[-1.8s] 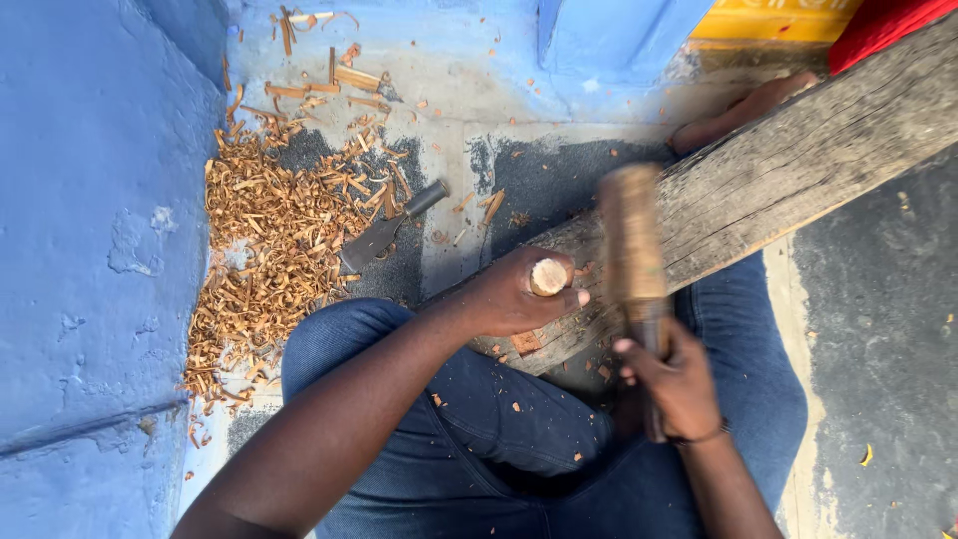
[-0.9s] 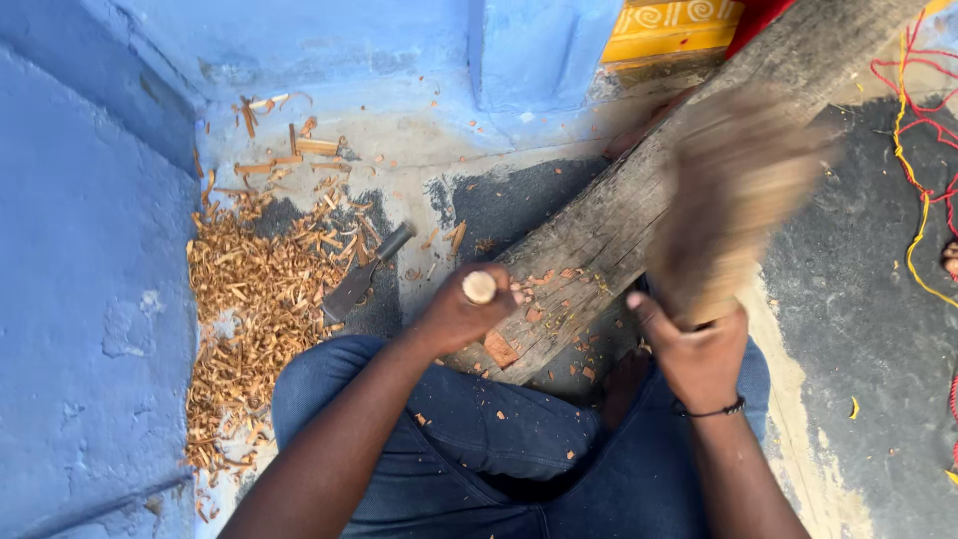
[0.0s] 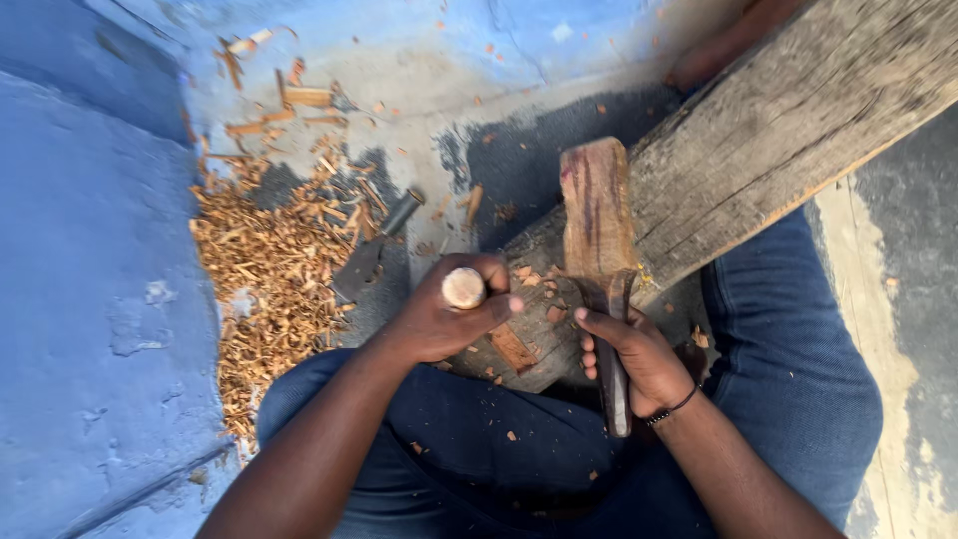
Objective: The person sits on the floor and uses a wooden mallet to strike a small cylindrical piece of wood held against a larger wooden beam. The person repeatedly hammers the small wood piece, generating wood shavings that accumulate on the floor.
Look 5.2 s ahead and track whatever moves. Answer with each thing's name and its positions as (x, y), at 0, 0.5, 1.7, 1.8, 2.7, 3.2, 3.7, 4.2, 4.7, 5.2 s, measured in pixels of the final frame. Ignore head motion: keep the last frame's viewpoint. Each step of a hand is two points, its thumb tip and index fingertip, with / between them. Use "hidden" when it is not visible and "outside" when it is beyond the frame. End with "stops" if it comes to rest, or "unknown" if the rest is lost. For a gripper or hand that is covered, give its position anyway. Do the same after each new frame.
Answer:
wooden mallet: (602, 258) (593, 258) (627, 285) (696, 281) (739, 305) (596, 309) outside (686, 252) (621, 263) (596, 273)
chisel with round wooden handle: (464, 290) (465, 292) (505, 300) (506, 299) (504, 328) (504, 329) (504, 330) (494, 332) (484, 279) (491, 301)
left hand: (520, 305)/(485, 310) (523, 310)/(486, 310) (546, 315)/(531, 303) (549, 316)/(513, 318) (549, 346)/(515, 339) (537, 363)/(536, 334) (548, 360)/(518, 351) (539, 357)/(504, 350) (537, 288)/(502, 304) (543, 316)/(498, 326)
right hand: (580, 315)/(586, 319) (579, 311)/(578, 313) (669, 342)/(710, 311) (686, 347)/(737, 319) (662, 350)/(726, 320) (684, 360)/(705, 321) (675, 327)/(725, 315) (631, 339)/(648, 333) (612, 346)/(622, 333) (601, 347)/(603, 322)

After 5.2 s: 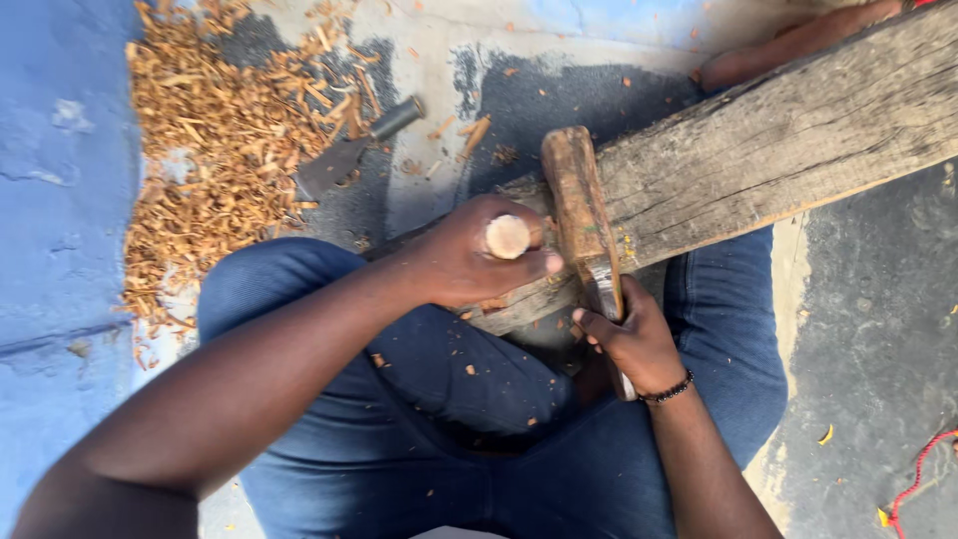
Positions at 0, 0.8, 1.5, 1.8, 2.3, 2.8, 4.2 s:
wooden mallet: (590, 243) (800, 379) (663, 264) outside (718, 240) (678, 260) (609, 247)
chisel with round wooden handle: (506, 238) (510, 248) (526, 255) (527, 244) (514, 239) (518, 260) (498, 238)
left hand: (556, 265)/(506, 265) (551, 279)/(510, 276) (545, 279)/(552, 260) (549, 271)/(528, 267) (542, 275)/(518, 271) (545, 285)/(525, 272) (543, 270)/(503, 267)
right hand: (577, 313)/(582, 291) (645, 391)/(665, 369) (656, 332)/(698, 321) outside (668, 331)/(716, 334) (701, 310)/(730, 286) (574, 330)/(583, 326)

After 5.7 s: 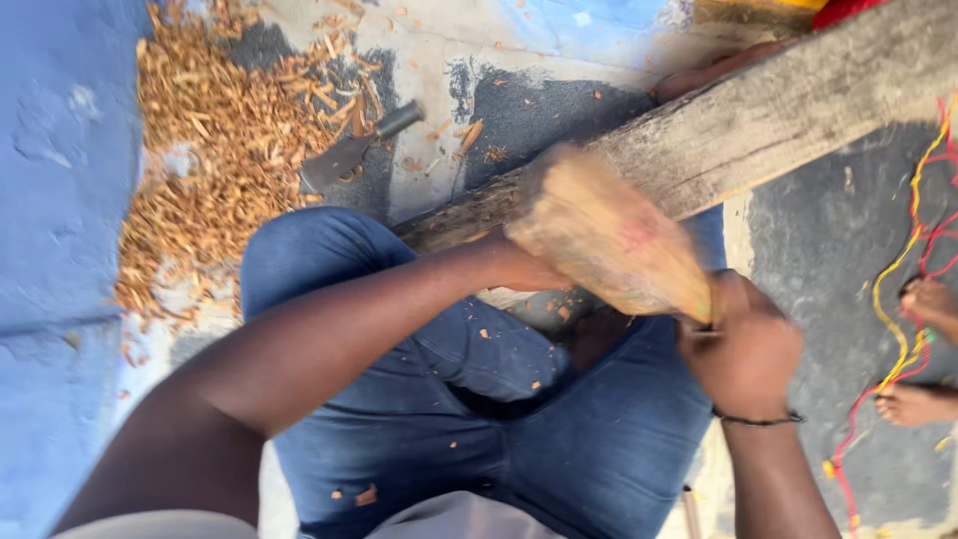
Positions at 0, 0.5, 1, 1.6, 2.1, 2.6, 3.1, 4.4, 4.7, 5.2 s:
wooden mallet: (629, 252) (764, 330) (804, 231) (586, 217) (589, 237) (590, 231) (925, 288) (932, 241) (844, 211) (894, 232)
chisel with round wooden handle: hidden (556, 248) (546, 247) (542, 277) (530, 212) (543, 231) (561, 235) (558, 236) (556, 240) (533, 256)
left hand: (593, 257)/(585, 251) (582, 267)/(561, 262) (575, 270)/(557, 262) (577, 290)/(553, 280) (574, 232)/(538, 230) (582, 252)/(550, 246) (589, 257)/(560, 253) (579, 262)/(560, 255) (578, 257)/(568, 241) (563, 282)/(540, 272)
right hand: (696, 302)/(720, 300) (649, 284)/(670, 278) (694, 303)/(725, 308) (565, 297)/(574, 275) (566, 302)/(572, 298) (568, 296)/(573, 286) (853, 270)/(831, 285) (788, 252)/(810, 266) (732, 253)/(747, 249) (743, 269)/(767, 277)

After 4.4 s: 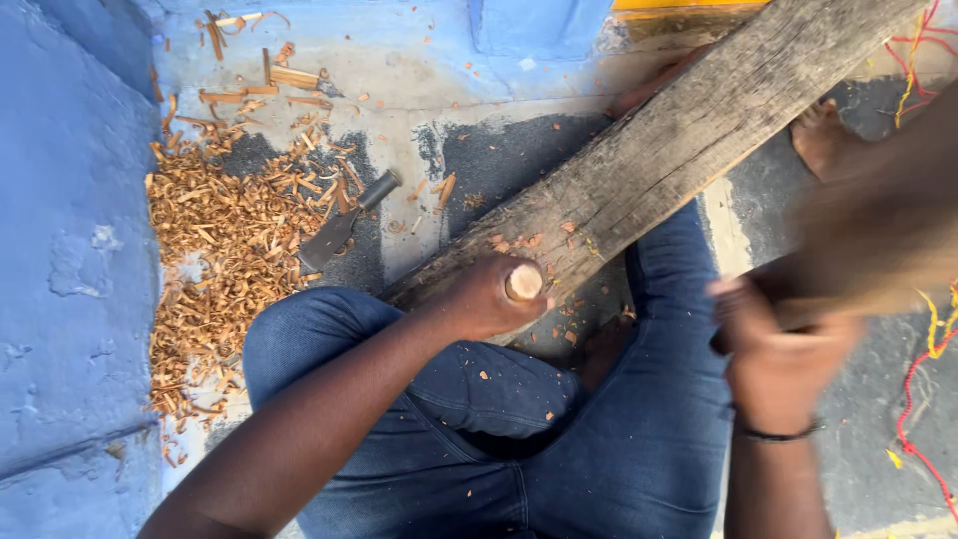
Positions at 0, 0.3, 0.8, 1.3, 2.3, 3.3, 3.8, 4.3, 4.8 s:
wooden mallet: (853, 247) (774, 224) (822, 239) (585, 260) (553, 280) (683, 258) (918, 272) (930, 242) (622, 246)
chisel with round wooden handle: (522, 283) (520, 289) (500, 308) (493, 296) (472, 272) (511, 297) (508, 287) (511, 296) (503, 295)
left hand: (547, 305)/(528, 301) (543, 302)/(531, 287) (534, 328)/(510, 323) (526, 310)/(512, 303) (519, 278)/(488, 283) (545, 317)/(515, 313) (543, 310)/(517, 310) stops
right hand: (725, 275)/(750, 285) (681, 279)/(695, 272) (691, 295)/(717, 298) (614, 342)/(628, 317) (542, 368)/(552, 343) (611, 348)/(620, 333) (764, 277)/(792, 276) (744, 288)/(769, 290) (656, 328)/(682, 303)

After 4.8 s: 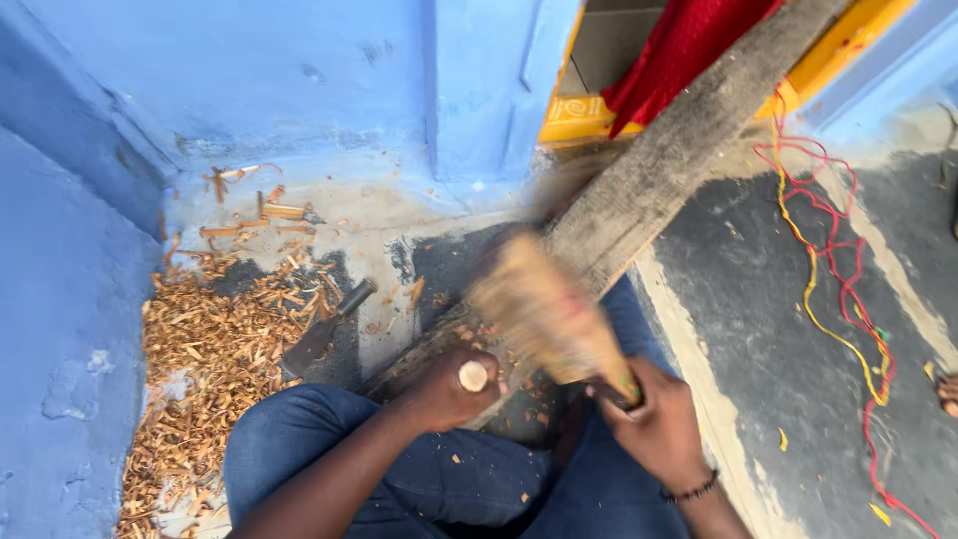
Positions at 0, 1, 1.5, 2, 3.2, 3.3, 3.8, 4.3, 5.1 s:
wooden mallet: (561, 322) (573, 313) (539, 331) (529, 340) (716, 346) (720, 327) (566, 281) (570, 280) (706, 371)
chisel with round wooden handle: (473, 376) (458, 405) (407, 416) (481, 340) (501, 321) (503, 325) (488, 308) (487, 305) (477, 327)
left hand: (504, 387)/(484, 388) (496, 421)/(473, 416) (424, 406)/(422, 413) (508, 358)/(484, 350) (520, 342)/(514, 337) (520, 343)/(514, 339) (502, 334)/(488, 338) (510, 328)/(503, 320) (508, 349)/(491, 338)
right hand: (600, 388)/(616, 363) (555, 392)/(564, 390) (541, 404)/(549, 400) (533, 413)/(538, 404) (701, 341)/(684, 354) (695, 309)/(693, 330) (575, 362)/(601, 345) (578, 357)/(600, 337) (636, 339)/(640, 326)

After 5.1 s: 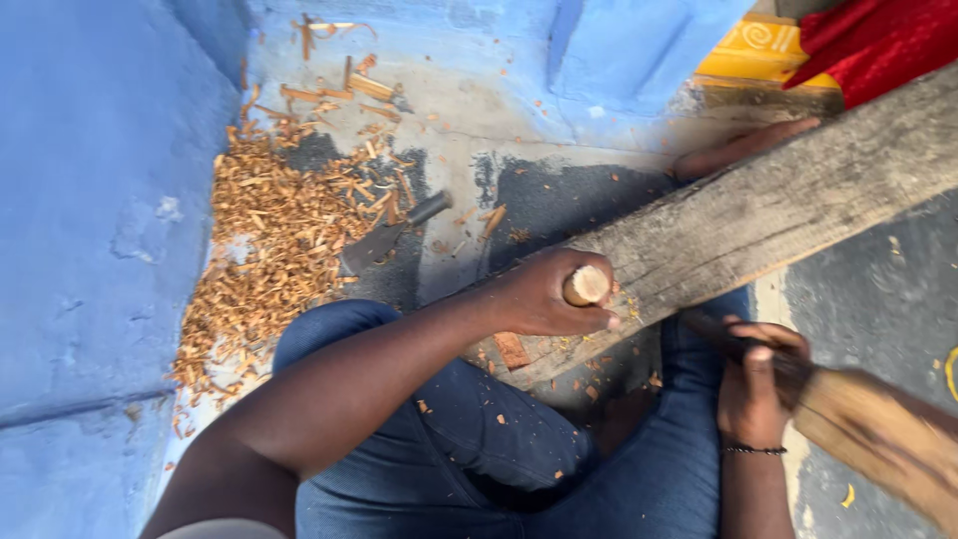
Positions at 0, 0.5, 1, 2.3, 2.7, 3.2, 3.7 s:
wooden mallet: (846, 416) (862, 397) (828, 404) (797, 366) (815, 350) (831, 368) (812, 354)
left hand: (615, 324)/(596, 305) (610, 323)/(581, 310) (609, 322)/(585, 312) (603, 312)/(580, 304) (610, 336)/(591, 326) (599, 310)/(587, 301) (600, 318)/(587, 310)
right hand: (762, 352)/(770, 337) (751, 351)/(775, 333) (714, 347)/(740, 322) (714, 364)/(755, 333) (791, 368)/(766, 331) (801, 362)/(784, 339) (787, 351)/(766, 336)

